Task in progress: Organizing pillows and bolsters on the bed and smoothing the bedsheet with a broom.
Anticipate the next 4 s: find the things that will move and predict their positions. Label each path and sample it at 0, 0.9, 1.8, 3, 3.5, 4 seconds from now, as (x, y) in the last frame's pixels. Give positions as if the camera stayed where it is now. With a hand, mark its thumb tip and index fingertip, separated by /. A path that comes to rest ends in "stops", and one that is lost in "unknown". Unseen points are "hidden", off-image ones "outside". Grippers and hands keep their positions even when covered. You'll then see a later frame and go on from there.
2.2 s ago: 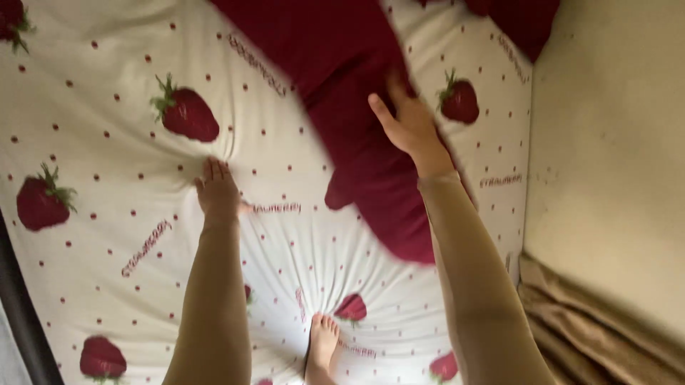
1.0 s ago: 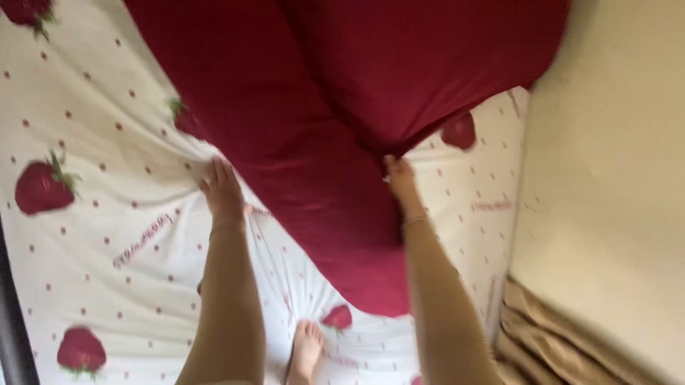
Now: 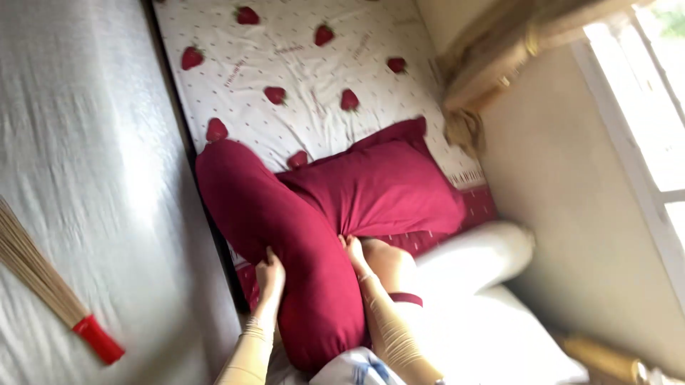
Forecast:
maroon bolster: (294, 246) outside (451, 332) hidden hidden hidden
maroon pillow: (380, 187) (622, 310) outside hidden hidden hidden
stick broom with red handle: (48, 289) (48, 289) (48, 289) outside outside outside
left hand: (272, 244)/(277, 262) outside (433, 384)/(420, 370) outside outside outside
right hand: (339, 232)/(345, 241) outside outside (92, 335)/(99, 305) outside/(48, 378) (37, 320)/(45, 283)

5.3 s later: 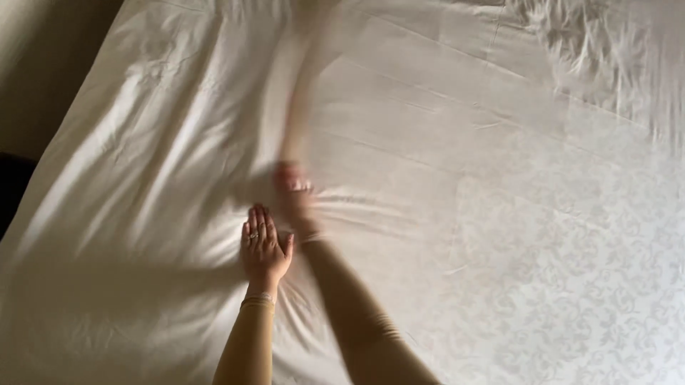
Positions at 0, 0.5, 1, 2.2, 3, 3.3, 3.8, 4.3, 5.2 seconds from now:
stick broom with red handle: (300, 96) (446, 56) outside outside (91, 249) (336, 199) outside (144, 360) (254, 272)
left hand: (288, 235)/(259, 210) (287, 135)/(260, 104) (288, 121)/(270, 92) (290, 111)/(273, 79) outside (14, 342)/outside outside (193, 369)/(208, 359) (217, 326)/(222, 325)
right hand: (378, 203)/(391, 196) (401, 149)/(406, 143) (310, 24)/(320, 17) (324, 106)/(326, 71) (246, 331)/(219, 298) (308, 292)/(335, 264) outside outside outside

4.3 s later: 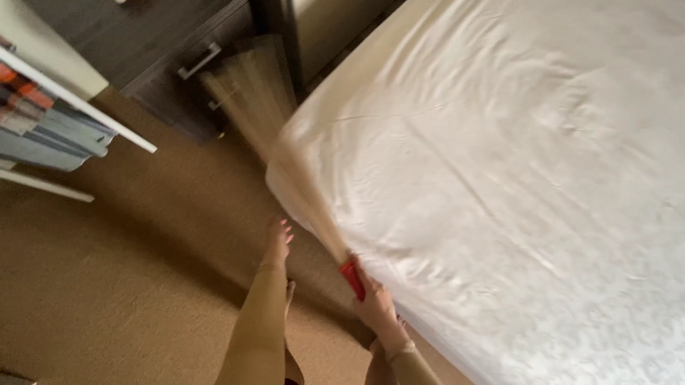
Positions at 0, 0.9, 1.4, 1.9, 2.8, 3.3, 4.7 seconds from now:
stick broom with red handle: (294, 176) (417, 155) (376, 164) (444, 196) (450, 275) (552, 369) (531, 323)
left hand: (280, 222)/(287, 224) (297, 207)/(300, 208) (296, 211)/(300, 217) (313, 253)/(310, 257) (276, 288)/(265, 284) (377, 322)/(377, 326) (397, 348)/(397, 356)
right hand: (363, 293)/(366, 255) (367, 264)/(381, 247) (346, 272)/(364, 250) (408, 298)/(431, 273) (433, 366)/(449, 355) outside outside

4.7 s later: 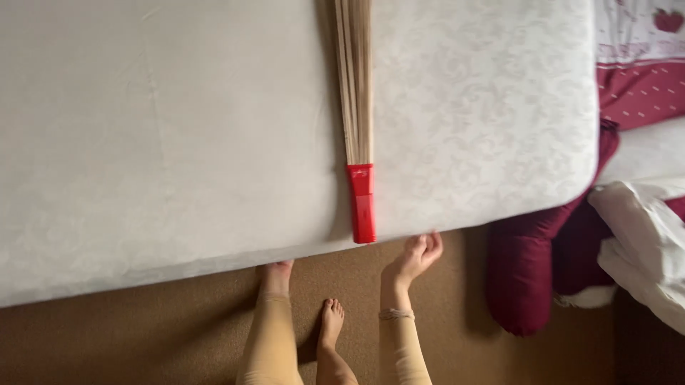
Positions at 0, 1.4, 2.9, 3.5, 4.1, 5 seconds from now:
stick broom with red handle: (356, 112) (356, 112) (20, 65) outside outside outside
left hand: (275, 244)/(284, 246) (297, 279)/(281, 283) (33, 324)/(4, 336) outside outside outside
right hand: (413, 231)/(420, 225) (483, 275)/(479, 274) (129, 224)/(116, 174) (197, 75)/(219, 53) outside outside

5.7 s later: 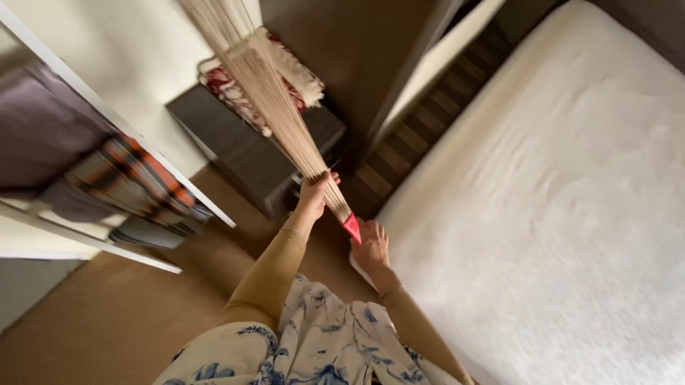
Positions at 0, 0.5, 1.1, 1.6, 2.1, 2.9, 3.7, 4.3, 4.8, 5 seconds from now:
stick broom with red handle: (280, 118) (230, 116) (230, 131) (263, 124) stops
left hand: (329, 174)/(331, 170) (269, 153)/(282, 154) (247, 153)/(262, 156) (372, 224)/(373, 206) outside outside outside outside outside outside
right hand: (351, 241)/(358, 215) (295, 179)/(300, 158) (299, 174)/(304, 159) (363, 240)/(380, 224) outside outside outside outside outside outside

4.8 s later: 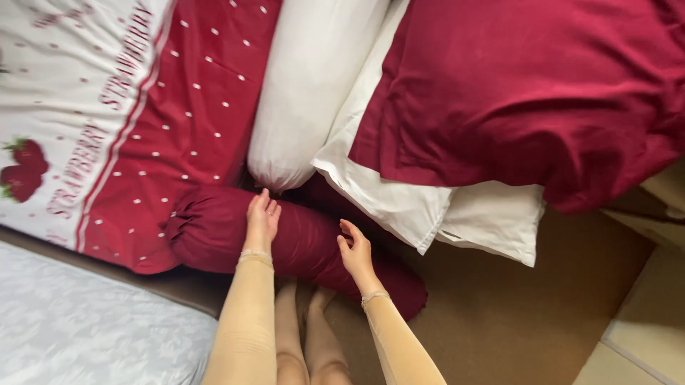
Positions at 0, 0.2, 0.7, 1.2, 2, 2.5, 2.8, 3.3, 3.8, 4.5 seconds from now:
white bolster: (310, 80) (310, 80) (292, 103) (318, 107) hidden hidden hidden hidden hidden hidden
white bolster: hidden hidden hidden (413, 285) outside hidden hidden outside outside outside
left hand: (269, 193)/(262, 195) (264, 173)/(262, 184) (256, 159)/(254, 165) (233, 188)/(218, 173) outside unknown
right hand: (342, 237)/(344, 221) (378, 237)/(378, 230) (409, 222)/(417, 223) (414, 279)/(435, 282) unknown

